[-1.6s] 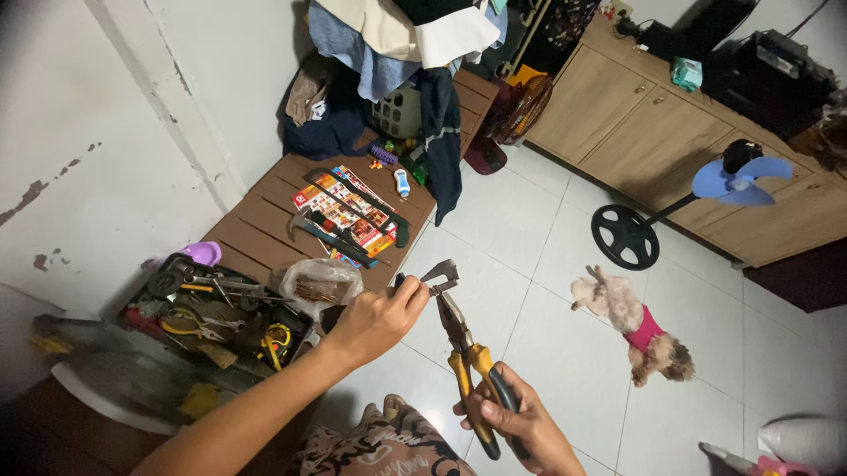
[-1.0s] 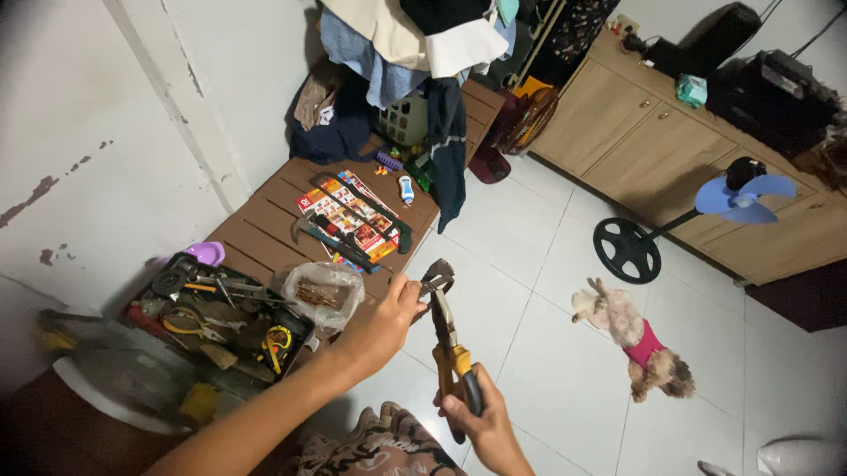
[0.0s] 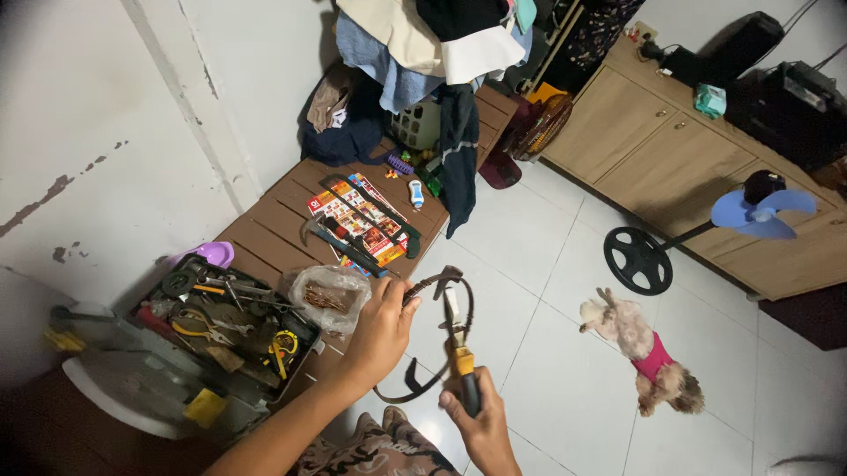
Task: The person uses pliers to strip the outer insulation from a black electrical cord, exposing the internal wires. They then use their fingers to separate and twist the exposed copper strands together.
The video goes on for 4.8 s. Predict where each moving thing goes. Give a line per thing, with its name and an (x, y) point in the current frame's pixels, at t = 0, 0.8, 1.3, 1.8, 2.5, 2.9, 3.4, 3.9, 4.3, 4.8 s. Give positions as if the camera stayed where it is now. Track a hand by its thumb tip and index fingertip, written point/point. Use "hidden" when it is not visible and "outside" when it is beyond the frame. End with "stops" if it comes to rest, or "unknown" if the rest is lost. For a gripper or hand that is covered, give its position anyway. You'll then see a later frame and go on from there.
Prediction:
yellow and black handled pliers: (462, 357) (464, 351) (456, 354) (459, 355) (437, 344) (448, 355) (428, 339) (441, 350) (424, 341) (490, 274)
rusty metal ring with prongs and wrapped wire: (423, 335) (418, 333) (416, 329) (414, 333) (414, 333) (409, 333) (406, 324) (401, 322) (403, 324) (402, 311)
left hand: (418, 301)/(409, 288) (410, 297)/(402, 286) (407, 302)/(401, 291) (406, 298)/(399, 284) (404, 303)/(398, 288) (399, 296)/(391, 281) (393, 299)/(389, 284) (394, 299)/(386, 287) (393, 297)/(388, 284) (392, 303)/(393, 287)
right hand: (442, 391)/(454, 387) (449, 375)/(462, 360) (439, 377)/(447, 360) (439, 374)/(450, 361) (430, 378)/(439, 364) (432, 375)/(443, 359) (425, 375)/(432, 356) (422, 373)/(433, 359) (417, 372)/(427, 360) (453, 311)/(469, 295)

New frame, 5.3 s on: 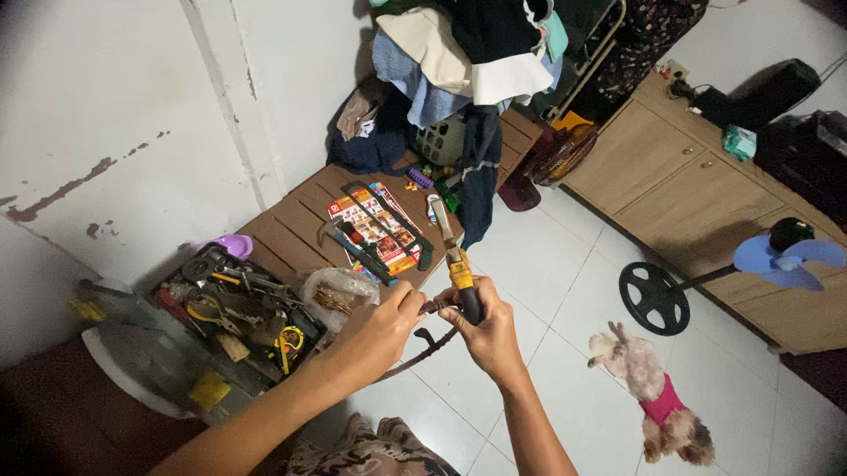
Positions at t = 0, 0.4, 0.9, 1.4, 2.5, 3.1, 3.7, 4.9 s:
yellow and black handled pliers: (458, 263) (458, 267) (491, 261) (515, 254) (473, 277) (479, 358) (474, 368) (468, 364)
rusty metal ring with prongs and wrapped wire: (421, 331) (416, 338) (424, 314) (422, 322) (408, 290) (402, 285) (399, 291) (382, 298)
left hand: (420, 321)/(416, 310) (420, 323)/(416, 311) (433, 332)/(409, 262) (374, 354)/(347, 268) (372, 268)/(370, 264) (390, 281)/(371, 273) (373, 258)/(360, 261) (358, 270)/(351, 268)
right hand: (439, 309)/(453, 293) (438, 309)/(452, 291) (456, 308)/(477, 295) (473, 302)/(497, 288) (463, 287)/(464, 291) (461, 398)/(466, 366) (472, 429)/(457, 362) (463, 420)/(460, 386)

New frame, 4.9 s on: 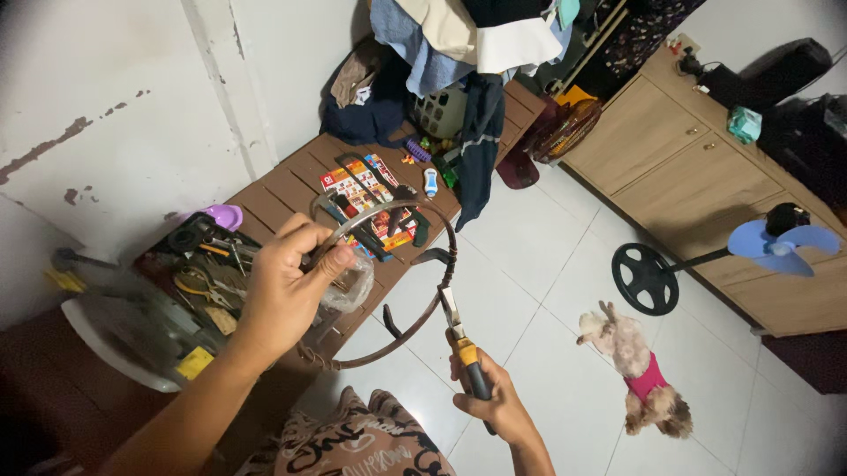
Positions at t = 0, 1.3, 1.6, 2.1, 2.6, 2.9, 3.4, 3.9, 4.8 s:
yellow and black handled pliers: (463, 348) (456, 355) (455, 357) (457, 359) (449, 359) (448, 361) (453, 362) (442, 356) (449, 357)
rusty metal ring with prongs and wrapped wire: (379, 283) (364, 295) (362, 296) (367, 296) (363, 297) (365, 301) (367, 308) (368, 314) (366, 315)
left hand: (353, 253)/(345, 250) (310, 250)/(319, 262) (302, 248)/(316, 261) (307, 257)/(318, 268) (322, 271)/(327, 279) (323, 273)/(330, 282) (323, 286)/(330, 293) (347, 317)/(333, 310) (342, 339)/(323, 328)
right hand: (457, 403)/(454, 369) (474, 417)/(445, 355) (471, 419)/(444, 357) (476, 421)/(472, 392) (460, 418)/(455, 389) (460, 420)/(458, 394) (450, 421)/(449, 390) (442, 414)/(441, 388) (446, 411)/(443, 381)

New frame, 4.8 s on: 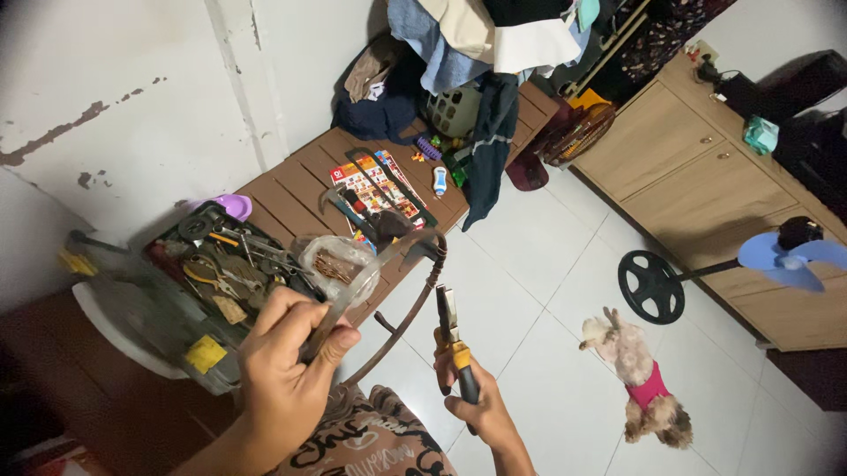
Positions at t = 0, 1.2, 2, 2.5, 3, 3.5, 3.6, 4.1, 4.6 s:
yellow and black handled pliers: (455, 353) (469, 288) (469, 282) (483, 269) (489, 239) (517, 234) (518, 236) (515, 248) (522, 315)
rusty metal ring with prongs and wrapped wire: (379, 307) (400, 323) (369, 325) (384, 303) (388, 285) (437, 256) (444, 241) (444, 215) (425, 215)
left hand: (354, 330)/(336, 318) (384, 376)/(362, 344) (311, 324)/(316, 329) (318, 299)/(330, 296) (382, 245)/(375, 235) (365, 310)/(387, 267) (415, 328)/(405, 277) (407, 253)/(415, 269) (398, 253)/(400, 270)
right hand: (450, 407)/(448, 377) (441, 312)/(445, 312) (443, 304)/(443, 301) (455, 292)/(453, 285) (465, 266)/(464, 251) (495, 246)/(489, 252) (496, 246)/(490, 252) (495, 255)/(491, 260) (491, 334)/(489, 338)

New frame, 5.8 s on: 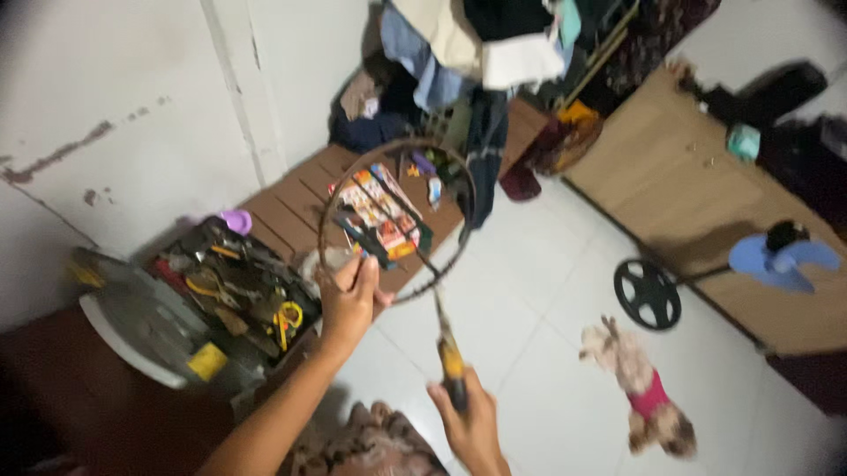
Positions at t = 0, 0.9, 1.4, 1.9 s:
yellow and black handled pliers: (450, 354) (451, 354) (497, 327) (359, 309)
rusty metal ring with prongs and wrapped wire: (397, 221) (402, 231) (381, 221) (382, 273)
left hand: (376, 258)/(383, 263) (372, 261)/(373, 262) (362, 266)/(370, 278) (359, 329)/(369, 330)
right hand: (435, 381)/(447, 375) (431, 373)/(442, 368) (462, 357)/(478, 349) (367, 359)/(375, 331)

